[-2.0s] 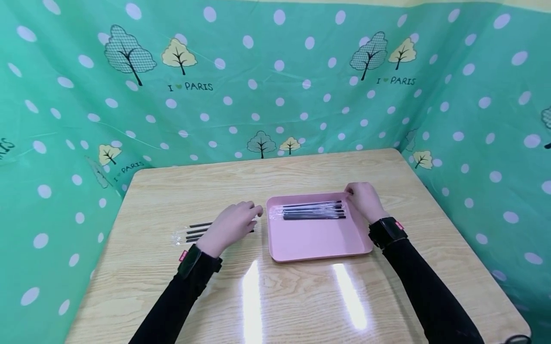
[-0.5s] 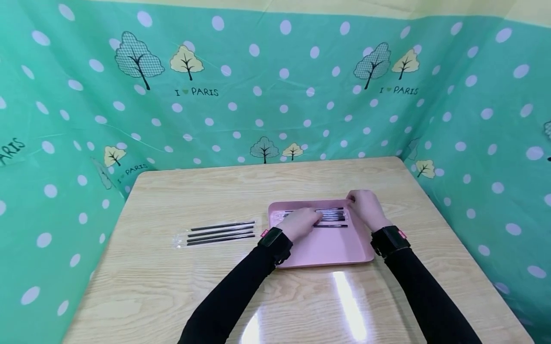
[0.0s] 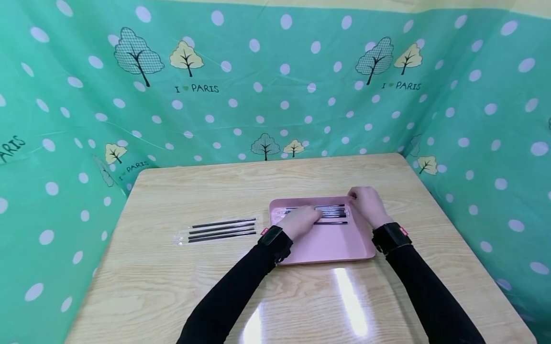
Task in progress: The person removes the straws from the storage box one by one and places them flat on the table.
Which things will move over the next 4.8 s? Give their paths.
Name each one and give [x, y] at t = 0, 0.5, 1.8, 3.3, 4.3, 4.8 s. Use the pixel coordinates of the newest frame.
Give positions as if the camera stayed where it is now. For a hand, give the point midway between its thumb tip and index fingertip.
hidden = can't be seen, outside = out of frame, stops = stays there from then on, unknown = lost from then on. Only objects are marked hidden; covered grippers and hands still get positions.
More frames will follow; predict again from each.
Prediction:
black straw in clear wrapper: hidden [315, 217] [288, 213] [223, 223] stops
left hand: [315, 222] [317, 220] [297, 220] [220, 236] [216, 245] [216, 243]

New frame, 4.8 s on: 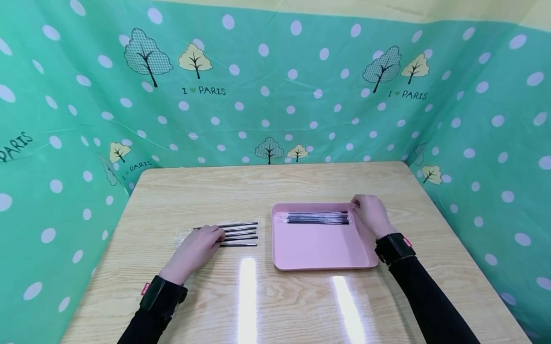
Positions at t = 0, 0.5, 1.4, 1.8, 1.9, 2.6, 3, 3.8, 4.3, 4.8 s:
left hand: [219, 246] [221, 244] [242, 237] [258, 230] [263, 227] [311, 217] [320, 216] [316, 218] stops

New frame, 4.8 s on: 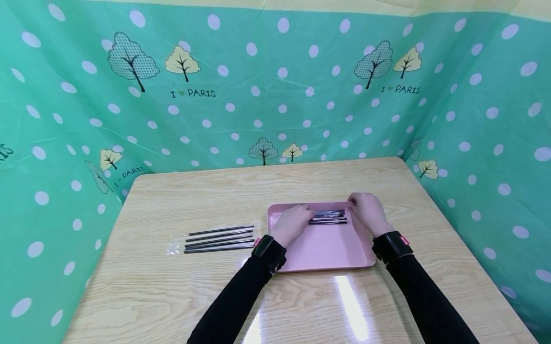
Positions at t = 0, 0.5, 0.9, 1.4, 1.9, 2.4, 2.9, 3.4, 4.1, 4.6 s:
black straw in clear wrapper: hidden [313, 216] [313, 215] [312, 214] [309, 214] [289, 215] [262, 217] [222, 222] stops
left hand: [311, 219] [310, 218] [311, 218] [308, 219] [303, 219] [283, 220] [252, 219] [214, 226] stops

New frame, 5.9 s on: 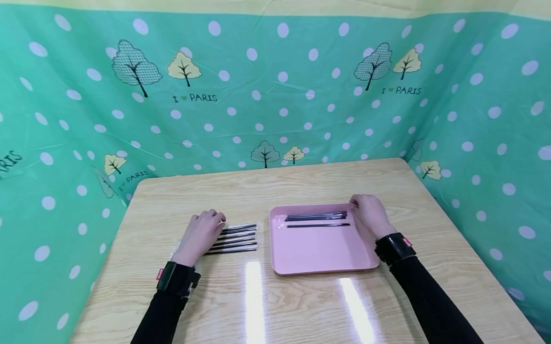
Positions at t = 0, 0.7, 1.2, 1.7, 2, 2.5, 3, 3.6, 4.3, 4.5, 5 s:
black straw in clear wrapper: [319, 226] [319, 226] [319, 226] [319, 226] [319, 226] [319, 226] [317, 226] [311, 214] [293, 211] [286, 213] [274, 213]
left hand: [222, 226] [238, 221] [274, 216] [310, 214] [314, 217] [314, 222] [312, 223] [310, 215] [284, 213] [277, 214] [265, 215]

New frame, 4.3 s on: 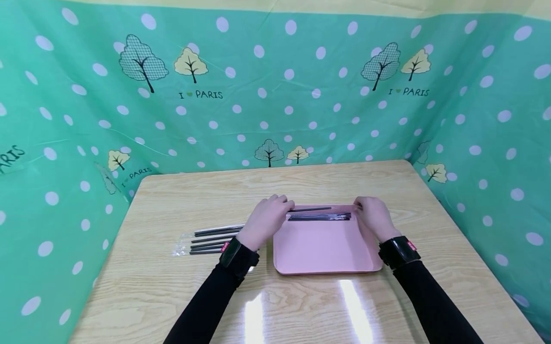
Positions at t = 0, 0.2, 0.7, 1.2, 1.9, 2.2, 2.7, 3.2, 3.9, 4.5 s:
black straw in clear wrapper: [299, 210] [291, 212] [279, 212] [256, 212] [220, 218] [222, 222] [226, 223] stops
left hand: [290, 212] [283, 213] [270, 213] [247, 213] [211, 221] [214, 225] [220, 226] [220, 226] [232, 219] [273, 212]

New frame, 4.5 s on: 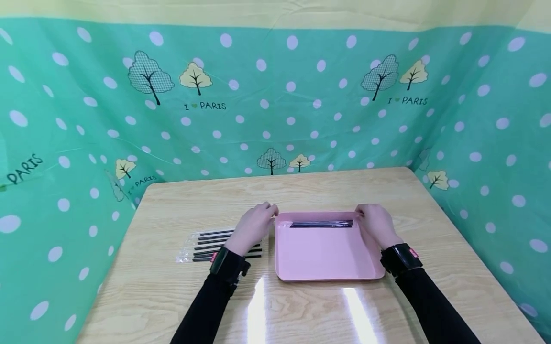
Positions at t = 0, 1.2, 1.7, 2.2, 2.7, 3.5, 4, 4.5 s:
black straw in clear wrapper: hidden [321, 225] [322, 225] [321, 225] [320, 224] [318, 222] [309, 221] [287, 218]
left hand: [275, 219] [320, 226] [319, 230] [317, 230] [316, 227] [315, 225] [302, 223] [280, 219]

